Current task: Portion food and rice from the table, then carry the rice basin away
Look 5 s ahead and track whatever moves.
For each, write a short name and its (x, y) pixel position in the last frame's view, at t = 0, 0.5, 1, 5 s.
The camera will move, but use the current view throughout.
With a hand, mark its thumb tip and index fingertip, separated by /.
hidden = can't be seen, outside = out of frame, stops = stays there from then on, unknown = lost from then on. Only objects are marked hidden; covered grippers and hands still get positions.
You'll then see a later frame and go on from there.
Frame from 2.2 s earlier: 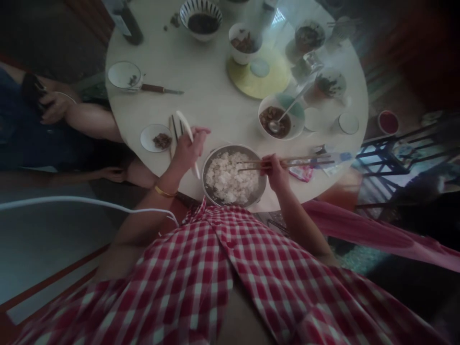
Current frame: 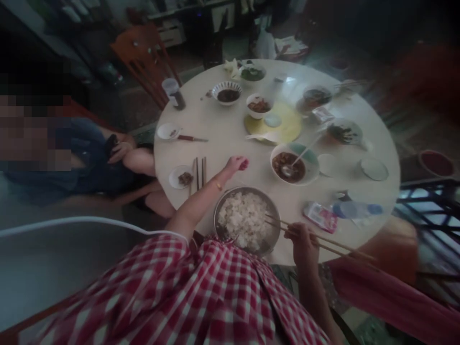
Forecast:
pair of light wooden chopsticks: (309, 237) (220, 193) (216, 170) hidden
small white dark-rimmed bowl: (169, 131) (169, 131) (169, 131) (256, 222)
left hand: (244, 158)/(245, 162) (220, 202)/(223, 204) (206, 191)/(209, 181) (253, 230)/(254, 215)
right hand: (301, 223)/(293, 226) (217, 193)/(213, 192) (201, 177)/(202, 181) unknown

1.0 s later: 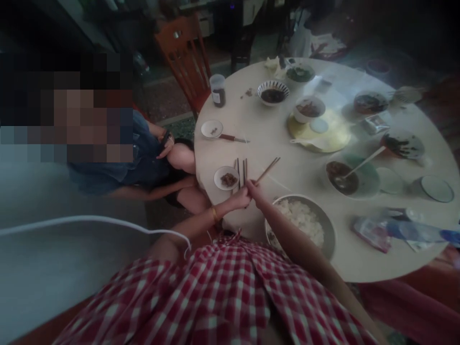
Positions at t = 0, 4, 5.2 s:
metal basin of rice: (300, 229) hidden outside
small white dark-rimmed bowl: (212, 128) (306, 231) (377, 169)
left hand: (254, 194)/(256, 184) (302, 240)/(300, 223) (370, 178)/(369, 170)

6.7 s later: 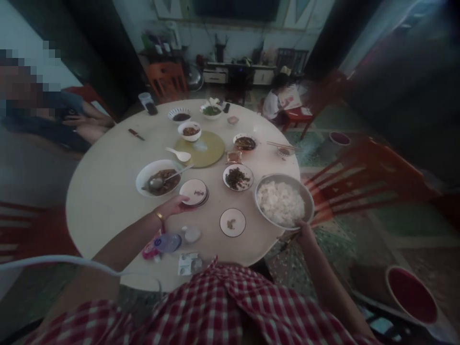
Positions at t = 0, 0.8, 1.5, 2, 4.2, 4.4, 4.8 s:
metal basin of rice: (284, 201) (280, 176) (284, 173) stops
pair of light wooden chopsticks: hidden hidden (267, 192) (236, 211) (244, 198) (260, 194) (266, 196)
bunch of dark and wooden chopsticks: hidden hidden (265, 195) (241, 214) (247, 201) (263, 198) (261, 199)
small white dark-rimmed bowl: (193, 193) (191, 194) (224, 229) hidden hidden hidden hidden
left hand: (189, 201)/(192, 194) (196, 204)/(193, 197) (222, 236)/(219, 229) unknown
right hand: (293, 222)/(294, 216) (296, 183)/(297, 185) (269, 205)/(268, 206) (235, 219)/(240, 222) (244, 205)/(246, 207) (253, 198)/(256, 202) (267, 206)/(263, 209)

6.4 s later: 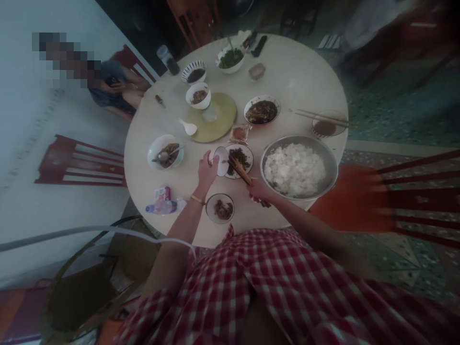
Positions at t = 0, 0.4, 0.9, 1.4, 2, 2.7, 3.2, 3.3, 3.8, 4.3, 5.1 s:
pair of light wooden chopsticks: (245, 176) (247, 173) (250, 176) (244, 174) (250, 177) (251, 180) (245, 176) (244, 175) (242, 171) (236, 165) (241, 169)
bunch of dark and wooden chopsticks: (245, 178) (246, 175) (248, 183) (242, 176) (247, 182) (248, 187) (240, 183) (240, 181) (240, 173) (235, 168) (237, 172)
small white bowl with meat scraps: (220, 208) (220, 208) (220, 208) (220, 208) (220, 208) (217, 210) (210, 171) (216, 163) (222, 157) (218, 155) (221, 149)
small white dark-rimmed bowl: (221, 161) (219, 162) (200, 172) (212, 167) (197, 174) (194, 178) stops
left hand: (216, 156)/(209, 151) (216, 156)/(210, 152) (197, 170)/(198, 172) (210, 161)/(206, 158) (194, 175)/(197, 175) (221, 208)/(220, 210) (208, 177)/(210, 174) (211, 168)/(207, 161) (215, 159)/(205, 148) (209, 158)/(202, 149) (213, 156)/(207, 142)
right hand: (243, 190)/(243, 192) (250, 185)/(248, 186) (251, 192)/(250, 193) (245, 186)/(245, 183) (251, 193)/(250, 192) (252, 198)/(251, 195) (246, 196)/(244, 193) (244, 192)/(242, 191) (243, 187)/(241, 187) (246, 179)/(246, 177) (242, 177)/(243, 184)

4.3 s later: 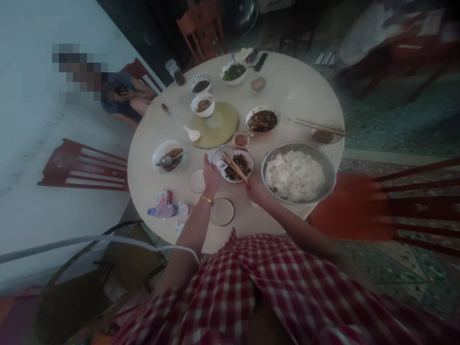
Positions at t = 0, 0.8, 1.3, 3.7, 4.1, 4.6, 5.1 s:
pair of light wooden chopsticks: (238, 171) (243, 174) (257, 188) (288, 187) (301, 177) (276, 194) (265, 200)
bunch of dark and wooden chopsticks: (237, 173) (240, 176) (254, 190) (281, 189) (293, 175) (266, 193) (253, 198)
small white bowl with meat scraps: (221, 160) (225, 154) (193, 173) (196, 182) stops
white bowl of red-brown meat: (203, 105) (203, 105) (203, 105) (224, 172) (260, 225) (261, 222) (262, 217)
left hand: (213, 163)/(205, 155) (217, 161)/(211, 148) (188, 183)/(185, 176) (223, 193)/(230, 186) (255, 238)/(261, 226) unknown
right hand: (248, 184)/(248, 182) (244, 181)/(245, 188) (253, 197)/(253, 198) (282, 201)/(288, 210) (294, 191)/(290, 191) (277, 211)/(274, 210) (267, 203)/(269, 217)

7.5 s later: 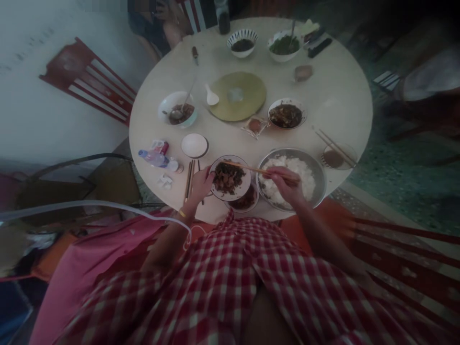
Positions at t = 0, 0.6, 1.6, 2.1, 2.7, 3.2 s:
pair of light wooden chopsticks: (257, 171) (257, 186) (265, 195) (249, 194) (259, 209) (252, 209)
left hand: (213, 172)/(215, 168) (216, 182)/(215, 171) (215, 183)/(210, 171) (207, 179)/(205, 169) (210, 181)/(207, 168) (206, 182)/(203, 170)
right hand: (271, 176)/(266, 173) (266, 195)/(259, 192) (269, 199)/(261, 196) (259, 202)/(250, 201) (258, 216)/(250, 210) (260, 211)/(251, 209)

